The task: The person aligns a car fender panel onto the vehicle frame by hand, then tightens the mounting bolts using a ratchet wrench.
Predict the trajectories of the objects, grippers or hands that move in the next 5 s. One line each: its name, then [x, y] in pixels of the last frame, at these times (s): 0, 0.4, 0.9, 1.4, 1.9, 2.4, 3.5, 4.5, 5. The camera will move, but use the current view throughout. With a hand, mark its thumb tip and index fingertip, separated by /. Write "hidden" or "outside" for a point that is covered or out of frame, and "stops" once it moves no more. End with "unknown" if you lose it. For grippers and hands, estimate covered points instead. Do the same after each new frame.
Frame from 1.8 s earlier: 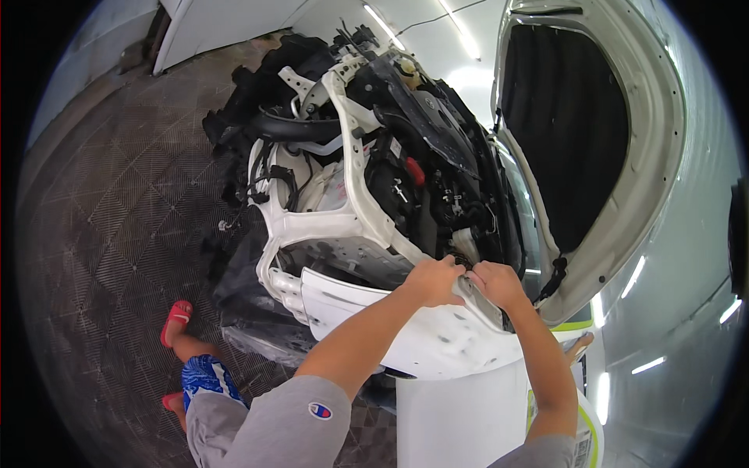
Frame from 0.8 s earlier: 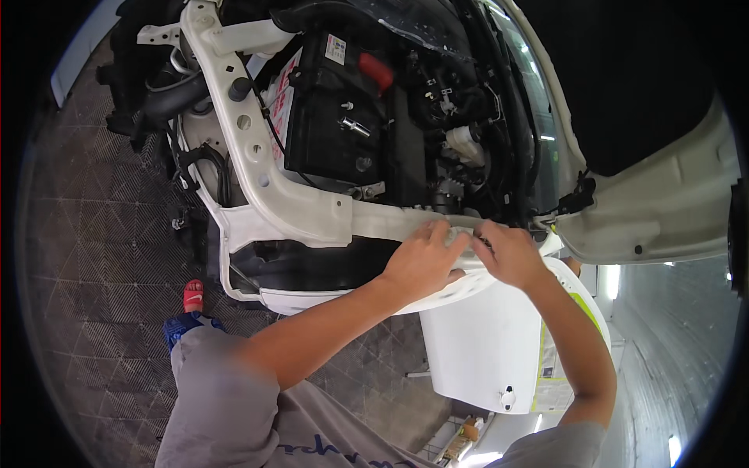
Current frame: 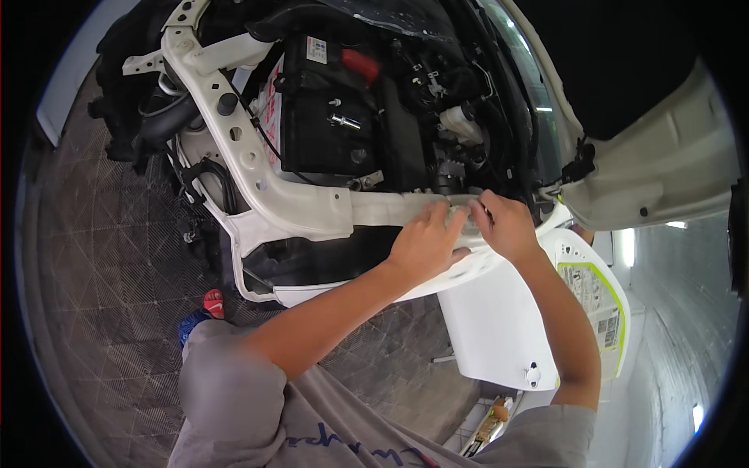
ratchet wrench with black handle: [494, 219] [505, 226] [495, 210] [490, 223] [485, 209] [492, 216] [493, 221] [501, 221] [532, 215]
left hand: [466, 253]/[462, 214] [457, 247]/[454, 208] [438, 249]/[436, 191] [437, 249]/[439, 193] [431, 253]/[440, 197] [428, 247]/[433, 192] [432, 254]/[440, 198] [435, 245]/[439, 188] [420, 244]/[426, 187]
right hand: [473, 205]/[486, 210] [481, 187]/[487, 197] [464, 188]/[472, 196] [470, 198]/[473, 199] [467, 197]/[474, 203] [471, 196]/[468, 196] [461, 223]/[480, 212] [479, 195]/[482, 197] [522, 193]/[520, 202]

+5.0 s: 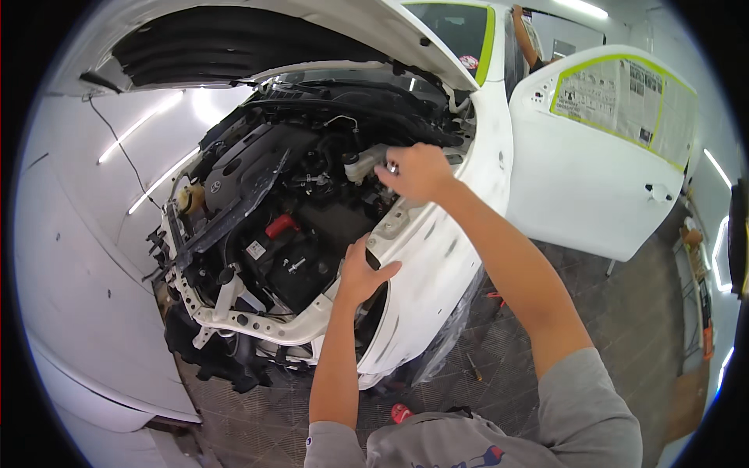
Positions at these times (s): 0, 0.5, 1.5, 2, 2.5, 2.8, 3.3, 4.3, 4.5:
ratchet wrench with black handle: [417, 165] hidden hidden hidden [504, 323] [426, 224] [420, 201] [429, 200] [426, 205]
left hand: [400, 267]/[370, 235] [395, 245]/[362, 229] [374, 229]/[354, 227] [379, 230]/[356, 221] [394, 281]/[377, 258] [401, 293]/[389, 276] [387, 260]/[377, 248] [405, 189]/[403, 199] [403, 191]/[402, 205]
right hand: [386, 173]/[402, 172] [520, 404]/[525, 408] [506, 415]/[504, 419] [518, 407]/[516, 413] [493, 323]/[499, 328] [405, 235]/[418, 222] [407, 226]/[412, 207] [416, 210]/[436, 203] [414, 214]/[436, 208]

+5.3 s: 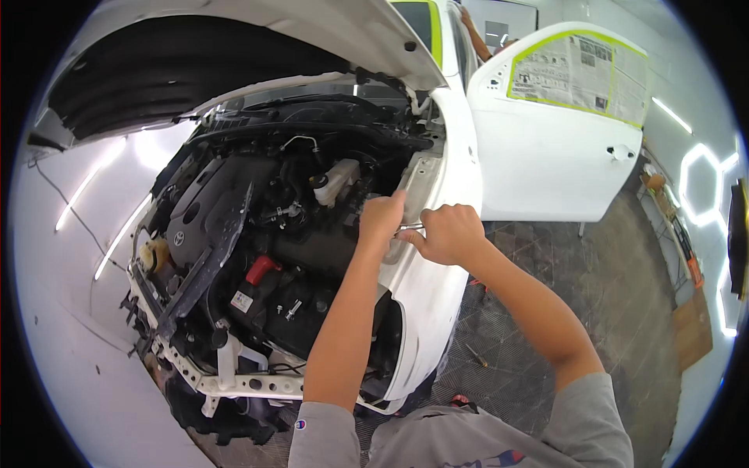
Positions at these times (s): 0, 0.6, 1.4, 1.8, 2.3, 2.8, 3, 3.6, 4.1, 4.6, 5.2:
ratchet wrench with black handle: [424, 227] [427, 231] [422, 218] [413, 205] [418, 216] [418, 218] [419, 218] [423, 225] [401, 202] [390, 203] [434, 144]
left hand: [400, 198]/[399, 213] [399, 190]/[397, 210] [400, 194]/[402, 209] [400, 199]/[400, 210] [391, 201]/[401, 204] [391, 208]/[402, 208] [391, 208]/[401, 204] [396, 208]/[408, 205] [391, 200]/[402, 212] [374, 195]/[385, 205] [404, 135]/[403, 154]
right hand: [405, 235]/[439, 231] [402, 238]/[443, 248] [402, 233]/[442, 232] [403, 227]/[423, 205] [404, 227]/[438, 222] [405, 230]/[440, 227] [403, 231]/[441, 229] [403, 232]/[441, 244] [392, 223]/[414, 200] [390, 216]/[404, 197] [443, 142]/[449, 143]

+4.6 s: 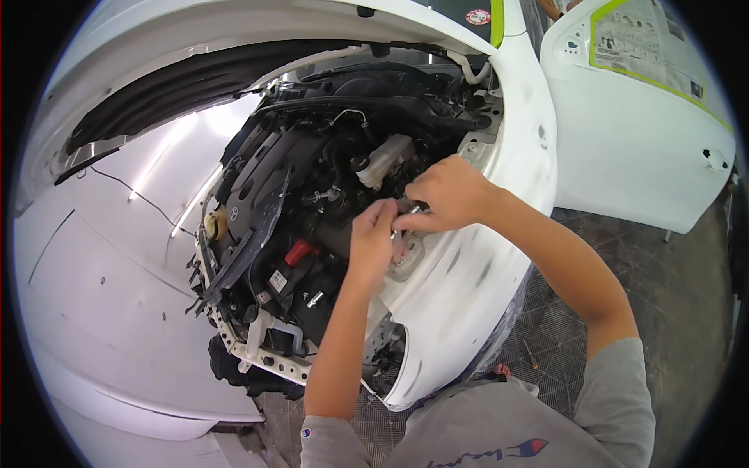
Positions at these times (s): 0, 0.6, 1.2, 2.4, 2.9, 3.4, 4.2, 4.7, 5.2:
ratchet wrench with black handle: [411, 211] [483, 130] [473, 121] [484, 135] [481, 125] [484, 120] [498, 131] [485, 118] [465, 118]
left hand: [391, 202]/[407, 211] [445, 119]/[450, 140] [442, 115]/[456, 140] [447, 119]/[457, 135] [446, 118]/[460, 138] [448, 115]/[465, 136] [461, 117]/[469, 138] [457, 115]/[473, 142] [451, 116]/[473, 146]
right hand: [404, 229]/[432, 203] [489, 130]/[501, 131] [484, 126]/[489, 119] [477, 136]/[507, 141] [478, 132]/[507, 128] [479, 133]/[509, 124] [481, 140]/[525, 148] [478, 114]/[507, 120] [458, 105]/[473, 107]

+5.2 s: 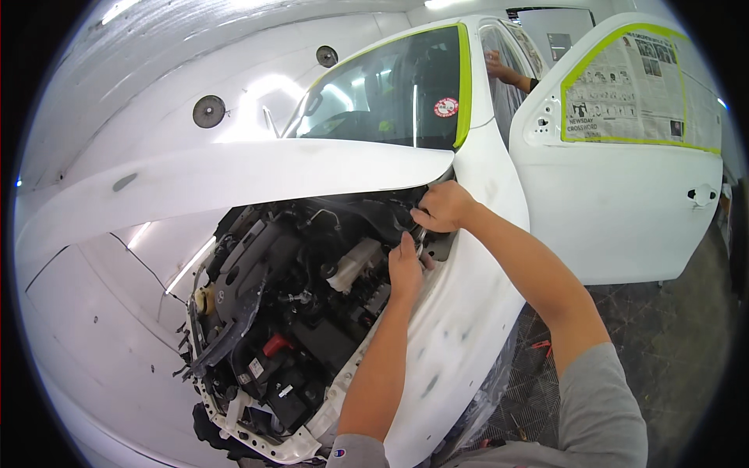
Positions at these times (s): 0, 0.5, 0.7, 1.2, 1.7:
ratchet wrench with black handle: [423, 229] [432, 230] [431, 231] [436, 238] [445, 238]
right hand: [415, 217]/[433, 215] [431, 212]/[451, 221] [432, 213]/[450, 221] [444, 218]/[459, 229] [450, 224]/[466, 235]

